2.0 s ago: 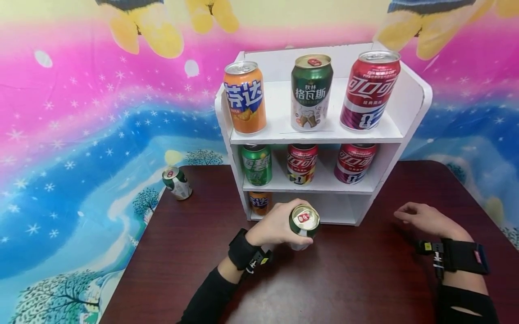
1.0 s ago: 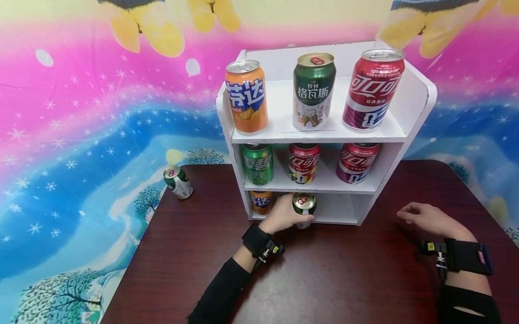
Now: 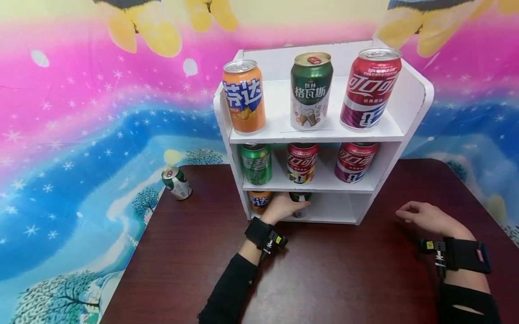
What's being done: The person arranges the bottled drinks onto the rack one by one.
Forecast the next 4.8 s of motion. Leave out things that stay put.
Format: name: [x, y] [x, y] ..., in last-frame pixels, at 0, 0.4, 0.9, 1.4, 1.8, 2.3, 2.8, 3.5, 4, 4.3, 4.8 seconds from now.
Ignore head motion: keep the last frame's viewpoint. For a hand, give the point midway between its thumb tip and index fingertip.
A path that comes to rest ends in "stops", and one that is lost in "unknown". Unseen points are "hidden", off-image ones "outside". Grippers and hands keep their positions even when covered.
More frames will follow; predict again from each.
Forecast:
left hand: [306, 190] [308, 201] [306, 200] [304, 196] [304, 192] [304, 198] [303, 197] [304, 197] [305, 196] [304, 198] [303, 200]

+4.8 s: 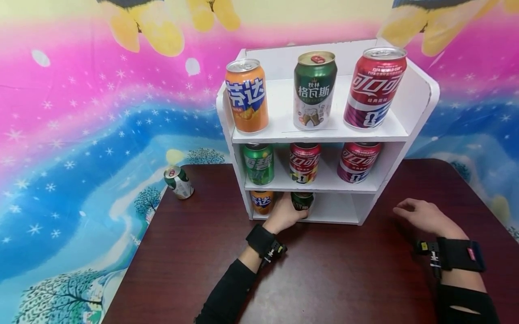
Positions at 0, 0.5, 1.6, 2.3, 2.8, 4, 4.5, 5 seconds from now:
left hand: [306, 200] [305, 198] [305, 198] [304, 198] [304, 198] [281, 238] [221, 213] [187, 197]

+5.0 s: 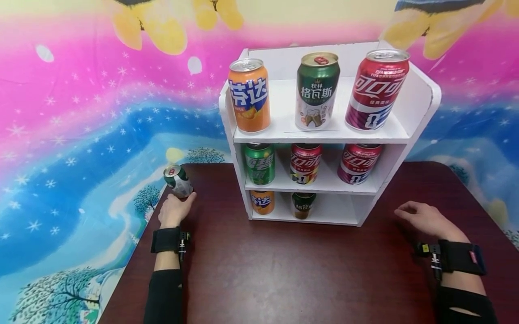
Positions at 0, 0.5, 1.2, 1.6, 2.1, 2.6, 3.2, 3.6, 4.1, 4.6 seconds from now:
green and white kvass can: [178, 181] [178, 180] [178, 180] [178, 181] [182, 185] [193, 183] [193, 182] [212, 189] [255, 204] [299, 222]
left hand: [187, 196] [177, 180] [178, 178] [183, 178] [185, 182] [197, 179] [199, 174] [220, 183] [265, 201] [311, 222]

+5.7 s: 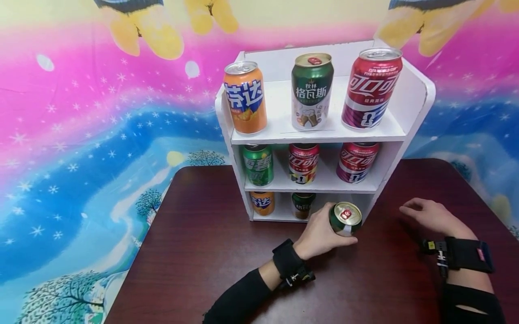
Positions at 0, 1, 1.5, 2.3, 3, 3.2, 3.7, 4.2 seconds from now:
green and white kvass can: [345, 221] [342, 205] stops
left hand: [352, 223] [348, 202] [350, 199] [349, 199] [345, 201] stops

